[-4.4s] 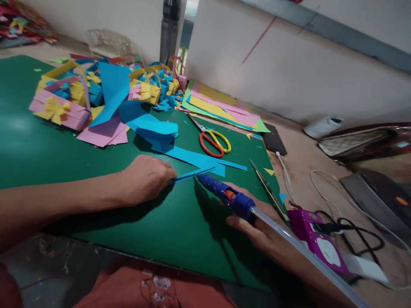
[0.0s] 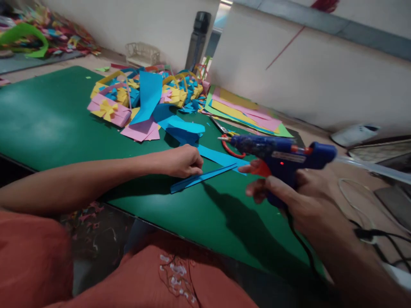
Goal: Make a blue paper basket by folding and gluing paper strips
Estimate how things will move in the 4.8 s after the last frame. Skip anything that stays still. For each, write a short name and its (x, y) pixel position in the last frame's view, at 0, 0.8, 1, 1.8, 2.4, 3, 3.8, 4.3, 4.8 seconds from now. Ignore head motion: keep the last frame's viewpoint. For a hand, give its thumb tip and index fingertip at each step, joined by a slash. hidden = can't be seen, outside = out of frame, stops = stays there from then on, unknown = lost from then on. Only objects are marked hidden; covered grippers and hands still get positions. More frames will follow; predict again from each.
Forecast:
blue hot glue gun: (283, 158) (254, 158) (254, 158) (255, 167) (258, 189) (250, 184) (280, 167) (289, 169) (249, 146)
narrow folded blue paper strip: (204, 177) (220, 173) (210, 178) (210, 180) (207, 174) (210, 172) (209, 179) (204, 183) (203, 185)
left hand: (199, 170)/(191, 177) (211, 203)/(220, 179) (210, 193)/(218, 172) (195, 177)/(194, 182) (193, 170)/(190, 175) (197, 176)/(191, 179) (211, 179)/(205, 177) (209, 181)/(221, 177) (209, 183)/(215, 180)
right hand: (257, 174)/(249, 173) (243, 165)/(234, 161) (242, 164)/(233, 161) (243, 178)/(244, 186) (249, 203)/(262, 228) (240, 196)/(252, 220) (265, 174)/(263, 183) (273, 173)/(269, 184) (238, 146)/(234, 151)

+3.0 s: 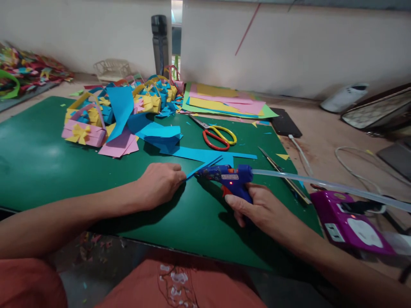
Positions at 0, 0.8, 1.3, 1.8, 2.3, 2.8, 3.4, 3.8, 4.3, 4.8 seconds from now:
blue hot glue gun: (230, 177) (257, 153) (265, 154) (223, 137) (222, 136) (222, 134) (221, 134) (231, 128) (252, 131) (265, 134)
narrow folded blue paper strip: (195, 171) (194, 179) (190, 184) (189, 186) (188, 189) (190, 181) (189, 185) (191, 180) (210, 173) (203, 167)
left hand: (180, 179)/(178, 183) (195, 179)/(190, 178) (194, 181)/(207, 174) (194, 184)/(202, 178) (187, 189)/(197, 184) (163, 221)/(179, 215) (160, 227)/(170, 223) (168, 220)/(173, 223) (202, 190)/(205, 181) (194, 179)/(197, 172)
right hand: (222, 192)/(238, 215) (243, 164)/(246, 172) (248, 162)/(250, 173) (214, 140)/(210, 146) (214, 137)/(210, 140) (211, 135)/(209, 141) (212, 135)/(209, 138) (220, 130)/(218, 135) unknown

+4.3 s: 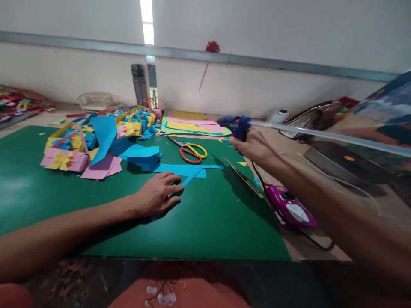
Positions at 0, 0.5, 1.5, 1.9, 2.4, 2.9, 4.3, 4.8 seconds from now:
blue hot glue gun: (214, 146) (226, 147) (222, 151) stops
narrow folded blue paper strip: (186, 182) (180, 178) (178, 185) (180, 185) (175, 187) (175, 185) (174, 187) (185, 180)
left hand: (180, 198)/(182, 190) (173, 189)/(176, 183) (174, 210)/(177, 193) (164, 210)/(169, 195) (140, 216)/(150, 204) (129, 204)/(133, 202) (167, 160)/(170, 155) (174, 188)/(170, 186)

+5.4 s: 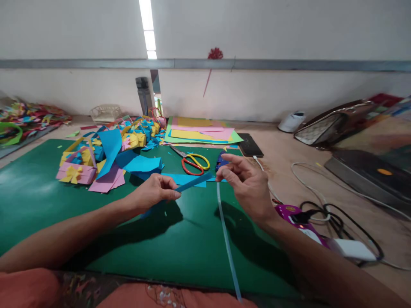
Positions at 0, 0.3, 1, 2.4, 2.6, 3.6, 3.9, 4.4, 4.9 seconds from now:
narrow folded blue paper strip: (182, 187) (181, 194) (187, 198) (219, 173) (235, 167) (250, 170) (246, 172) stops
folded blue paper basket body: (144, 166) (144, 166) (144, 166) (144, 166) (144, 166) (142, 154) (141, 153) (140, 138) (140, 131)
left hand: (183, 195)/(174, 194) (192, 196)/(180, 195) (193, 202)/(180, 208) (200, 206)/(197, 215) (200, 205)/(196, 215) (149, 166)/(153, 160) (148, 160)/(152, 158) (142, 150)/(143, 142) (143, 136)/(144, 139)
right hand: (221, 167)/(219, 160) (225, 157)/(225, 180) (232, 150)/(232, 170) (199, 189)/(204, 198) (198, 193)/(203, 208) (202, 183)/(206, 197) (200, 184)/(205, 198) (199, 185)/(205, 202) (203, 183)/(206, 200)

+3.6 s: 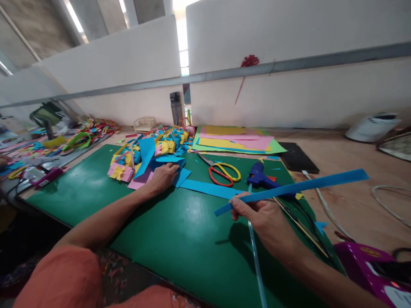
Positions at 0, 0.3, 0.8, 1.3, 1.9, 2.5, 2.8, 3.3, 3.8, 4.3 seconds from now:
narrow folded blue paper strip: (292, 188) (287, 190) (282, 190) (284, 191) (352, 201) (277, 171) (269, 165) (215, 137) (194, 108) (205, 141)
folded blue paper basket body: (171, 162) (170, 161) (170, 147) (171, 140) (214, 180) (226, 207) (230, 221) (216, 188) (203, 156) (206, 173)
left hand: (176, 173)/(180, 168) (175, 167)/(179, 165) (171, 158)/(173, 150) (173, 145)/(174, 147) (204, 183)/(199, 184) (223, 208)/(219, 210) (233, 213)/(218, 216) (214, 178)/(209, 181) (202, 149)/(200, 152) (211, 166)/(208, 169)
right hand: (230, 196)/(234, 213) (228, 197)/(233, 213) (226, 198)/(233, 217) (231, 196)/(234, 215) (245, 190)/(243, 199) (233, 197)/(249, 219) (232, 198)/(261, 218) (227, 205)/(224, 203) (218, 226)/(218, 222) (274, 189)/(267, 182)

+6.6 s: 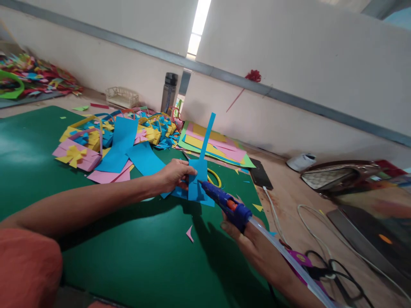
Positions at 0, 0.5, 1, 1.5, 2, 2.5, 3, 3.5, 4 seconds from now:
blue hot glue gun: (231, 207) (229, 208) (230, 209) (228, 211) (230, 208) (231, 210) (250, 177) (244, 193) (286, 220)
narrow folded blue paper strip: (205, 144) (206, 145) (206, 146) (205, 146) (207, 148) (204, 141) (201, 118) (243, 155) (318, 186)
folded blue paper basket body: (198, 181) (198, 182) (198, 182) (197, 182) (197, 185) (196, 178) (195, 161) (218, 201) (241, 222)
left hand: (197, 175)/(190, 171) (197, 176)/(191, 172) (197, 176)/(191, 173) (197, 176)/(190, 173) (198, 178)/(192, 176) (197, 172)/(191, 170) (197, 156)/(189, 153) (224, 195)/(217, 192) (247, 216)/(244, 216)
right hand: (222, 217)/(216, 198) (222, 217)/(218, 192) (221, 217)/(219, 192) (221, 220)/(217, 193) (222, 218)/(219, 192) (224, 221)/(220, 194) (256, 189)/(255, 170) (247, 190)/(241, 178) (266, 204)/(263, 206)

